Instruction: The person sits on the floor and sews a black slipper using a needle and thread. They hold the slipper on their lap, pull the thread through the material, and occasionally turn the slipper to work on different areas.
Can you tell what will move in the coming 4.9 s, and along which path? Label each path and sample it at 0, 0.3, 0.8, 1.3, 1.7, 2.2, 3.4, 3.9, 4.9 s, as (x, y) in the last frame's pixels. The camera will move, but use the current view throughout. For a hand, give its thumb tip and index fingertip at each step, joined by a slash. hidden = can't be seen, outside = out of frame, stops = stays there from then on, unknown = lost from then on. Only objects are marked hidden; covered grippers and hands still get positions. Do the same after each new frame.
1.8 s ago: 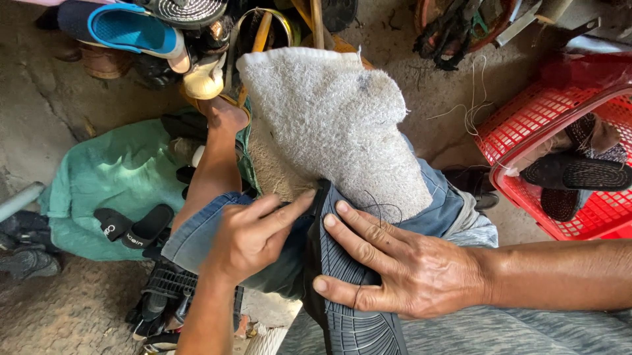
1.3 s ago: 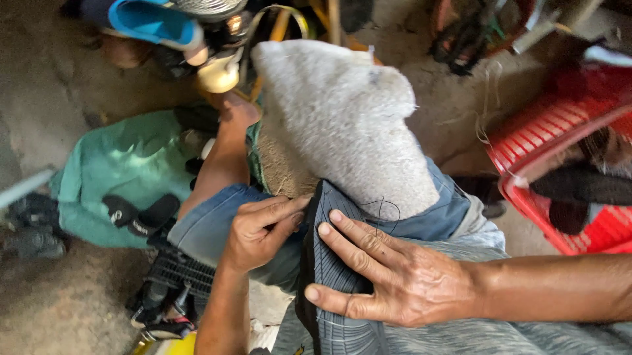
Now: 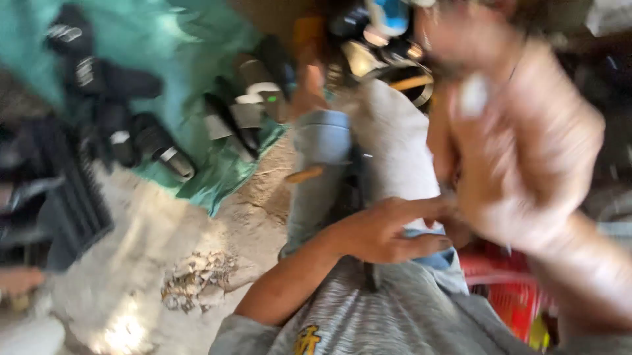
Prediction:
black slipper: (359, 197) (359, 197) (359, 197) (359, 197) (359, 197) (373, 214) (378, 209) (386, 218) (393, 216)
wooden-handled sewing awl: (306, 175) (306, 175) hidden hidden hidden (353, 163) (336, 176) hidden hidden
black thread: hidden hidden hidden (446, 204) (414, 205) (398, 201) (402, 159) (408, 163) (417, 170)
left hand: (434, 240)/(453, 204) (311, 155)/(321, 154) (456, 187)/(458, 191) (406, 126)/(411, 124) (360, 145)/(361, 137) (351, 166)/(348, 168) (340, 175)/(342, 145) (340, 174)/(337, 190) (323, 185)/(323, 190)
right hand: (465, 110)/(439, 56) outside (533, 214)/(529, 180) (542, 184)/(526, 181) (590, 173)/(562, 143) (385, 163)/(388, 158) (498, 177)/(490, 119) (379, 198)/(407, 137) (563, 225)/(563, 243)

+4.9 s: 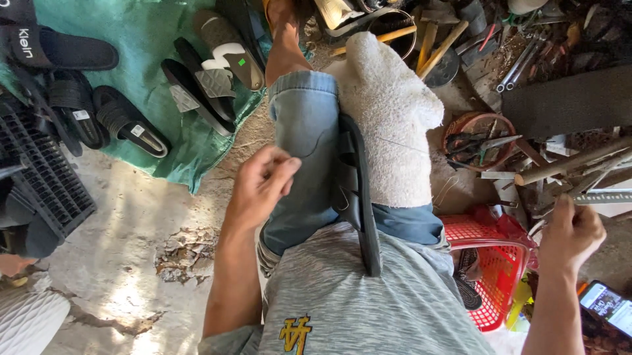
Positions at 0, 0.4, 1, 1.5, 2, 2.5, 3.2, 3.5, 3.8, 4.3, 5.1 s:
black slipper: (357, 193) (357, 193) (357, 193) (357, 193) (357, 193) (357, 193) (370, 204) (442, 202) (476, 184) (481, 168) (481, 169)
wooden-handled sewing awl: hidden (250, 183) (232, 263) outside outside (198, 328) (223, 208) (230, 177) (322, 168) (411, 162) (424, 145)
black thread: (400, 145) (398, 144) (314, 161) (264, 305) (405, 144) (420, 159) (402, 205) stops
left hand: (290, 166)/(290, 172) (274, 175)/(272, 157) (224, 275)/(234, 275) outside outside (123, 338)/(153, 333) (182, 210)/(179, 202) (235, 192)/(230, 170) (316, 193)/(321, 166) (389, 181)/(411, 158) (405, 172)/(423, 144)
right hand: (553, 201)/(550, 221) (468, 171)/(472, 162) (384, 158)/(387, 151) (441, 183)/(438, 200) (529, 200)/(507, 201) (508, 193)/(481, 207) (380, 219)/(366, 209) (418, 224)/(427, 197) (499, 209)/(490, 156) (533, 165)/(497, 131) (524, 171)/(492, 131)

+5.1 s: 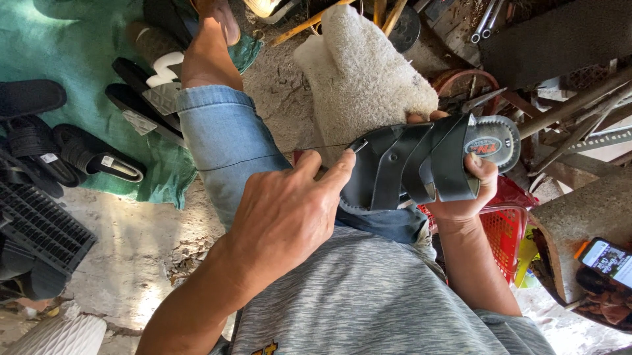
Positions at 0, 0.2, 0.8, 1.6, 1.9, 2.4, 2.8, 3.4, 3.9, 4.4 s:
black slipper: (427, 162) (435, 167) (354, 256) (372, 244) (372, 248) (327, 254) (327, 241) (346, 229) (353, 227) (354, 225)
wooden-handled sewing awl: (351, 153) (341, 158) (305, 180) (314, 175) (317, 176) (257, 202) (266, 180) (281, 170) (291, 166) (295, 163)
left hand: (334, 187)/(350, 151) (332, 185)/(345, 150) (283, 189)/(304, 173) (288, 174)/(316, 167) (293, 180)/(317, 169) (242, 217)/(256, 196) (240, 187)/(265, 175) (257, 178)/(282, 163) (262, 166)/(293, 160) (272, 171)/(295, 157)
right hand: (470, 160)/(435, 115) (455, 180)/(438, 122) (371, 260)/(341, 219) (370, 250)/(346, 221) (370, 250)/(346, 224) (339, 250)/(301, 245) (324, 247)/(295, 231) (342, 231)/(313, 215) (347, 228)/(321, 211) (350, 229)/(323, 211)

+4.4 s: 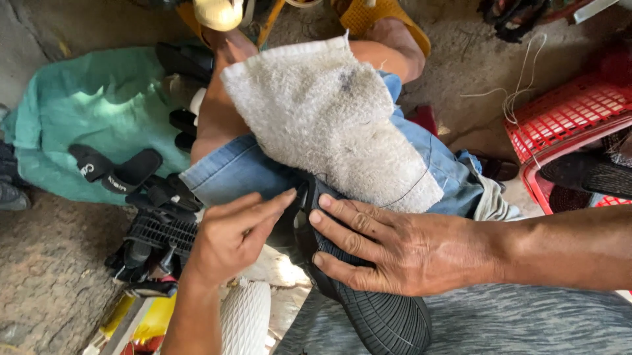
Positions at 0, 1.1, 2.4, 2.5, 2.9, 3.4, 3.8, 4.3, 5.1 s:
black slipper: (357, 268) (356, 270) (335, 266) (338, 268) (342, 262) (358, 259) (342, 261) (325, 261) (329, 266)
wooden-handled sewing awl: (295, 196) (296, 192) (271, 225) (272, 225) (273, 219) (288, 195) (276, 198) (268, 219) (271, 217)
left hand: (277, 211)/(290, 194) (273, 204)/(291, 190) (261, 242)/(261, 224) (262, 242)/(262, 226) (253, 243)/(262, 220) (261, 203)/(280, 192) (268, 205)/(277, 189) (267, 220)/(272, 208) (271, 214)/(266, 222)
right hand: (359, 267)/(321, 258) (358, 267)/(318, 256) (340, 271)/(304, 272) (343, 270)/(304, 272) (346, 265)/(307, 267) (356, 243)/(311, 249) (344, 260)/(300, 252) (332, 279)/(288, 270) (333, 269)/(295, 262)

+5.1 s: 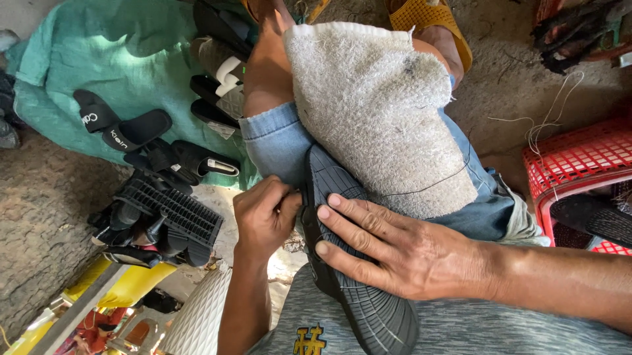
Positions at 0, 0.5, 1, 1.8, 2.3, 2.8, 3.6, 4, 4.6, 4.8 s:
black slipper: (354, 254) (359, 252) (364, 249) (357, 245) (357, 245) (357, 245) (369, 216) (362, 218) stops
wooden-handled sewing awl: (294, 197) (299, 183) (309, 164) (316, 191) (314, 195) (319, 187) (320, 184) (307, 192) (277, 209) (275, 202)
black thread: (434, 184) (434, 184) (434, 184) (396, 123) (378, 153) (358, 185) hidden hidden (308, 175) (312, 170)
left hand: (297, 193)/(286, 201) (291, 188)/(300, 173) (294, 168)/(307, 155) (306, 198)/(316, 185) (304, 198)/(312, 190) (318, 197)/(317, 189) (334, 189)/(312, 196) (340, 192)/(289, 213) (294, 207)/(275, 220) (295, 191)/(277, 208)
right hand: (360, 258)/(321, 244) (369, 253)/(326, 232) (369, 243)/(327, 223) (494, 100)/(508, 88) (391, 249)/(383, 239) (374, 214)/(363, 208) (381, 166)/(329, 170) (360, 182)/(336, 176) (381, 192)/(370, 183) (398, 204)/(377, 185)

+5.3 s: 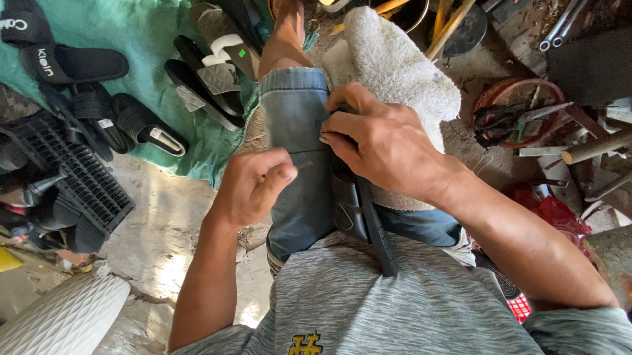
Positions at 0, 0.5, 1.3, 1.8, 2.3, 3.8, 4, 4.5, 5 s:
black slipper: (359, 193) (357, 189) (423, 211) (447, 233) (419, 229) (372, 203) (368, 202) (388, 204) (389, 202)
wooden-handled sewing awl: (265, 176) (284, 158) (409, 154) (442, 181) (375, 186) (185, 156) (204, 171) (337, 167) (353, 155)
black thread: (308, 151) hidden hidden (287, 164) hidden (404, 153) (422, 163) stops
left hand: (300, 165)/(279, 175) (316, 154)/(314, 164) (390, 149)/(394, 154) (421, 165)/(409, 176) (389, 193)/(384, 196) (194, 170)/(186, 148) (205, 176)/(211, 153) (308, 194)/(324, 168) (329, 193)/(348, 151)
right hand: (327, 136)/(328, 131) (365, 152)/(367, 119) (438, 248)/(459, 172) (466, 271)/(488, 194) (427, 270)/(458, 192) (418, 216)/(438, 181) (398, 222)/(382, 214) (401, 221)/(412, 194) (403, 224)/(411, 193)

